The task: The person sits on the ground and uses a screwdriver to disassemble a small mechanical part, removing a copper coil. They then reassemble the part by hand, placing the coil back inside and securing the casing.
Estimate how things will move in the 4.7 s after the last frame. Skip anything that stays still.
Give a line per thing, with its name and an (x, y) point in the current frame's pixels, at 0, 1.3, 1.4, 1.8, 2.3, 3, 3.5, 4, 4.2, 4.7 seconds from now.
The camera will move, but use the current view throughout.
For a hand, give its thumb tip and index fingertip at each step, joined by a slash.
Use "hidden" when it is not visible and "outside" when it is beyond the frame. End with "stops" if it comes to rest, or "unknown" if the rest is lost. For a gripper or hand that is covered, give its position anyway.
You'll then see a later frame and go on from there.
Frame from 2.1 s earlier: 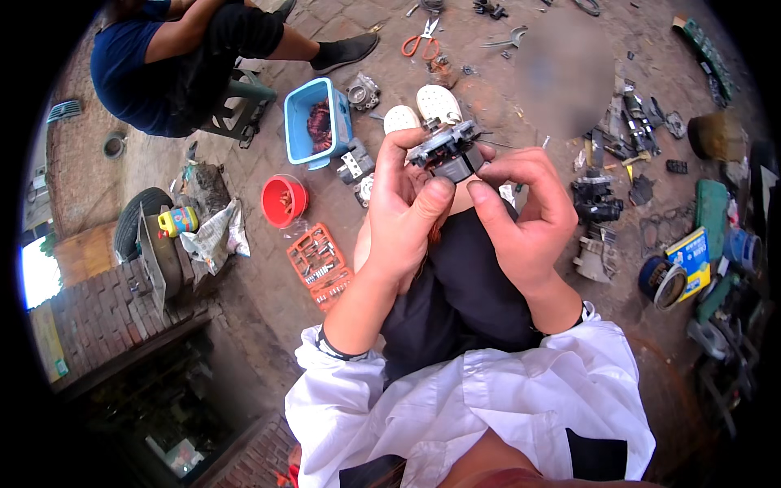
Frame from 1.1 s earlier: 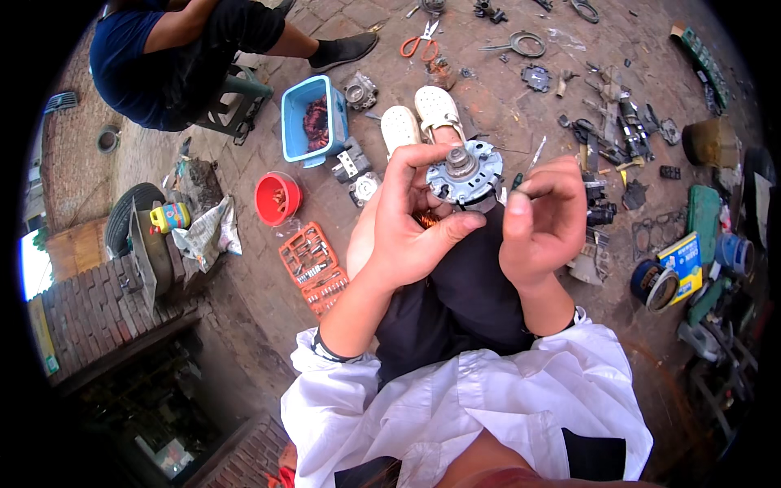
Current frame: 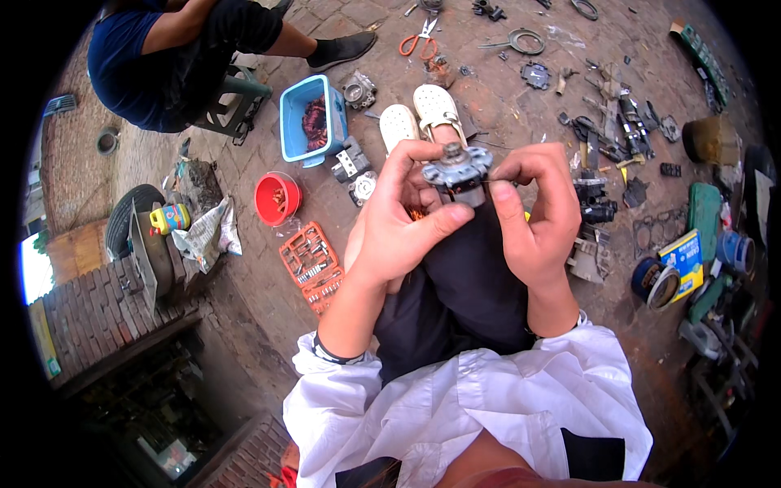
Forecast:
small metal motor assembly: (459, 174) (447, 155) (447, 155) (446, 162) (443, 179) (445, 166) (448, 150) (439, 145) (427, 156) (352, 162)
copper wire coil bundle: (417, 213) (415, 219) (414, 219) (410, 226) (410, 230) (410, 237) (411, 216) (388, 217) (378, 218) (354, 219)
left hand: (470, 211)/(440, 149) (421, 149)/(443, 169) (421, 151)/(444, 168) (421, 177)/(439, 136) (431, 214)/(437, 142) (422, 185)/(439, 149) (407, 143)/(448, 163) (450, 166)/(431, 130) (432, 179)/(433, 156) (355, 182)/(367, 139)
right hand: (495, 184)/(503, 176) (469, 171)/(478, 148) (469, 170)/(475, 146) (464, 186)/(475, 165) (464, 211)/(476, 193) (465, 198)/(482, 172) (466, 168)/(480, 145) (468, 171)/(473, 140) (464, 172)/(462, 144) (534, 218)/(539, 216)

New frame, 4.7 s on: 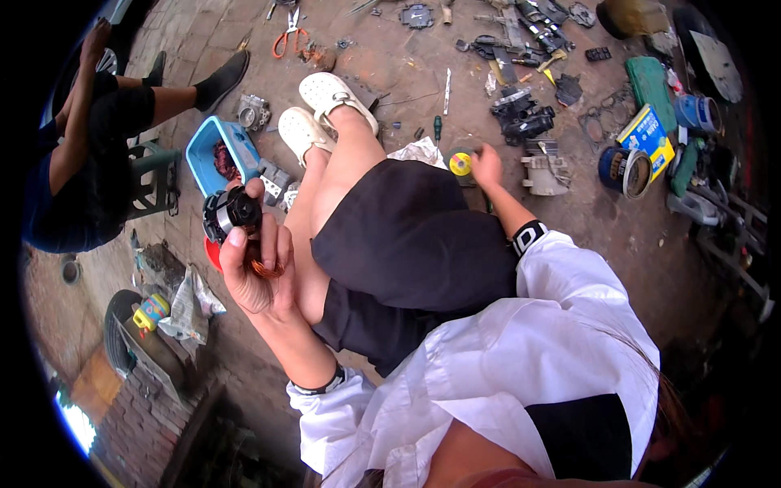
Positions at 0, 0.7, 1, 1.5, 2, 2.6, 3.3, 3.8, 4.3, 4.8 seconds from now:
small metal motor assembly: (232, 213) (243, 221) (249, 224) (247, 221) (249, 235) (253, 232) (262, 262) (263, 267) (263, 270) (293, 264)
green-handled screwdriver: (437, 124) (440, 125) (442, 119) (378, 245) (301, 325) (307, 302) (343, 319) (343, 314) (334, 288) (331, 290)
left hand: (238, 235)/(241, 180) (272, 230)/(239, 184) (289, 227)/(242, 195) (285, 211)/(229, 185) (293, 213)/(223, 208) (298, 209)/(225, 204) (315, 225)/(230, 238) (315, 228)/(226, 247) (313, 226)/(223, 254) (342, 219)/(248, 252)
right hand: (473, 154)/(478, 151) (443, 132)/(456, 126) (438, 125)/(452, 119) (419, 223)/(453, 203) (351, 295)/(345, 303) (350, 286)/(345, 288) (374, 314)/(383, 307) (378, 307)/(387, 301) (356, 274)/(354, 245) (352, 282)/(359, 243)

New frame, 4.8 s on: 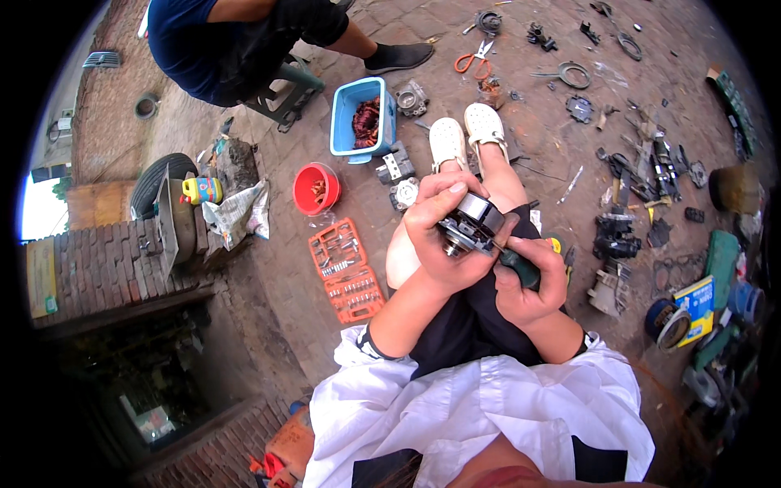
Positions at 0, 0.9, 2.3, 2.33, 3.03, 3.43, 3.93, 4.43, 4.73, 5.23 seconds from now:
small metal motor assembly: (471, 224) (465, 227) (463, 214) (456, 213) (460, 215) (470, 202) (478, 204) (481, 199) (486, 201) (493, 196)
green-handled screwdriver: (506, 256) (503, 265) (505, 233) (502, 233) (513, 232) (511, 224) (525, 222) (526, 217) (530, 219) (527, 213)
left hand: (516, 219)/(460, 190) (509, 253)/(469, 129) (505, 255)/(466, 182) (503, 255)/(462, 181) (493, 244)/(467, 192) (503, 246)/(490, 172) (504, 234)/(495, 192) (503, 223)/(491, 193) (504, 226)/(495, 197) (510, 225)/(511, 187)
right hand: (489, 268)/(516, 243) (482, 277)/(512, 257) (515, 234)/(508, 214) (512, 237)/(507, 216) (509, 241)/(507, 221) (520, 231)/(517, 213) (524, 231)/(522, 212) (524, 225)/(519, 206) (529, 229)/(524, 208) (533, 225)/(527, 201)

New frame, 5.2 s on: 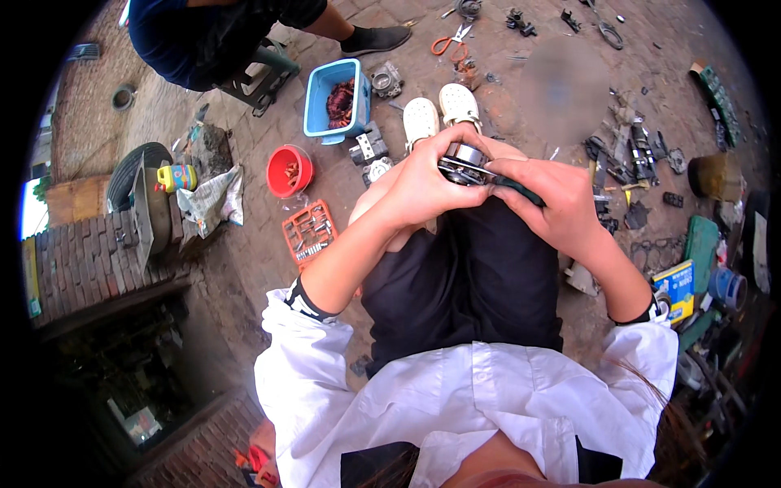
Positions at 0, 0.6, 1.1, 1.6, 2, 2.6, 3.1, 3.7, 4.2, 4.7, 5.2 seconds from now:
small metal motor assembly: (465, 165) (459, 165) (460, 163) (463, 165) (462, 164) (458, 164) (470, 167) (463, 158) (467, 167) (465, 172) (458, 148)
green-handled screwdriver: (500, 181) (507, 184) (522, 180) (529, 178) (526, 180) (520, 181) (531, 183) (520, 179) (515, 187) (512, 191) (515, 174)
left hand: (483, 193)/(484, 157) (490, 190)/(482, 152) (491, 189)/(479, 148) (489, 190)/(483, 149) (488, 188)/(478, 155) (487, 186)/(477, 153) (498, 189)/(487, 153) (497, 181)/(487, 146) (496, 191)/(485, 156) (491, 196)/(483, 165) (479, 161)/(460, 131)
right hand: (507, 194)/(500, 168) (517, 200)/(504, 167) (525, 193)/(514, 165) (530, 187)/(517, 166) (527, 188)/(516, 167) (518, 190)/(512, 169) (533, 194)/(524, 169) (521, 194)/(518, 166) (516, 199)/(507, 170) (519, 204)/(510, 176) (527, 182)/(513, 153)

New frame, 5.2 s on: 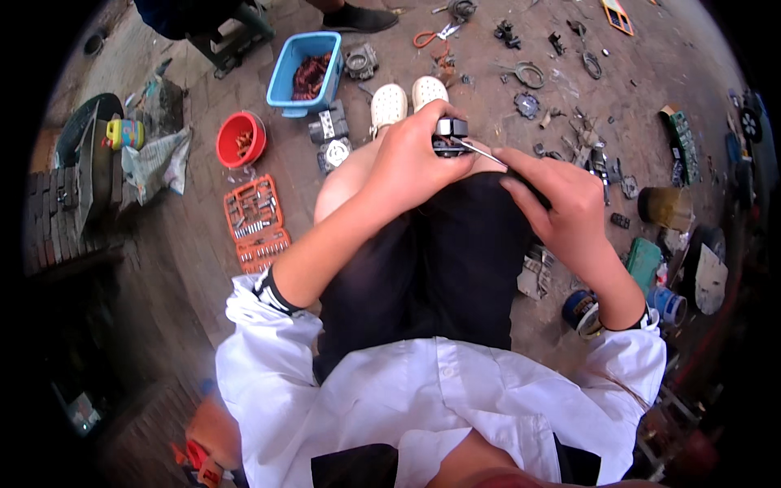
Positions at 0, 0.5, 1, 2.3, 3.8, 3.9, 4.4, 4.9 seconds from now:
small metal motor assembly: (450, 138) (459, 162) (446, 142) (408, 151) (415, 171) (416, 170) (392, 151) (390, 128)
copper wire coil bundle: hidden hidden hidden (381, 177) (383, 195) (384, 193) (363, 180) (369, 164)
green-handled screwdriver: (512, 173) (521, 165) (473, 164) (493, 95) (495, 142) (496, 144) (471, 110) (468, 134)
left hand: (470, 155)/(455, 122) (488, 205)/(487, 142) (469, 176)/(454, 109) (400, 104)/(428, 123) (427, 129)/(438, 146) (420, 124)/(440, 146) (377, 100)/(419, 136) (368, 90)/(410, 121)
right hand: (521, 183)/(516, 153) (510, 177)/(520, 152) (468, 166)/(483, 143) (500, 122)/(499, 78) (486, 107)/(472, 141) (491, 109)/(477, 141) (451, 121)/(446, 89) (434, 138)/(447, 119)

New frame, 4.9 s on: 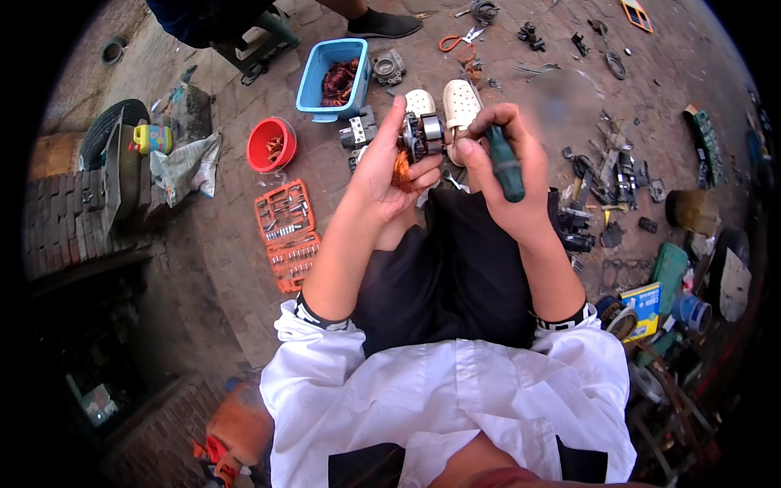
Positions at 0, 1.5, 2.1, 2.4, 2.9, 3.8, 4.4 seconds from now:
small metal motor assembly: (421, 135) (446, 116) (359, 103) (350, 116) (379, 109) (396, 112) (384, 113)
copper wire coil bundle: (402, 171) (441, 151) (379, 151) (371, 156) (378, 159) (398, 164) (401, 164)
green-handled screwdriver: (497, 139) hidden (336, 254) stops
left hand: (398, 98)/(440, 129) (415, 86)/(447, 104) (340, 87)/(373, 90) (330, 92)/(368, 115) (354, 93)/(387, 109) (370, 91)/(415, 110) (368, 94)/(411, 112)
right hand: (464, 145)/(476, 127) (471, 121)/(464, 106) (366, 76)/(351, 79) (359, 96)/(347, 101) (406, 59)/(388, 69) (410, 77)/(395, 71) (398, 126)/(382, 122)

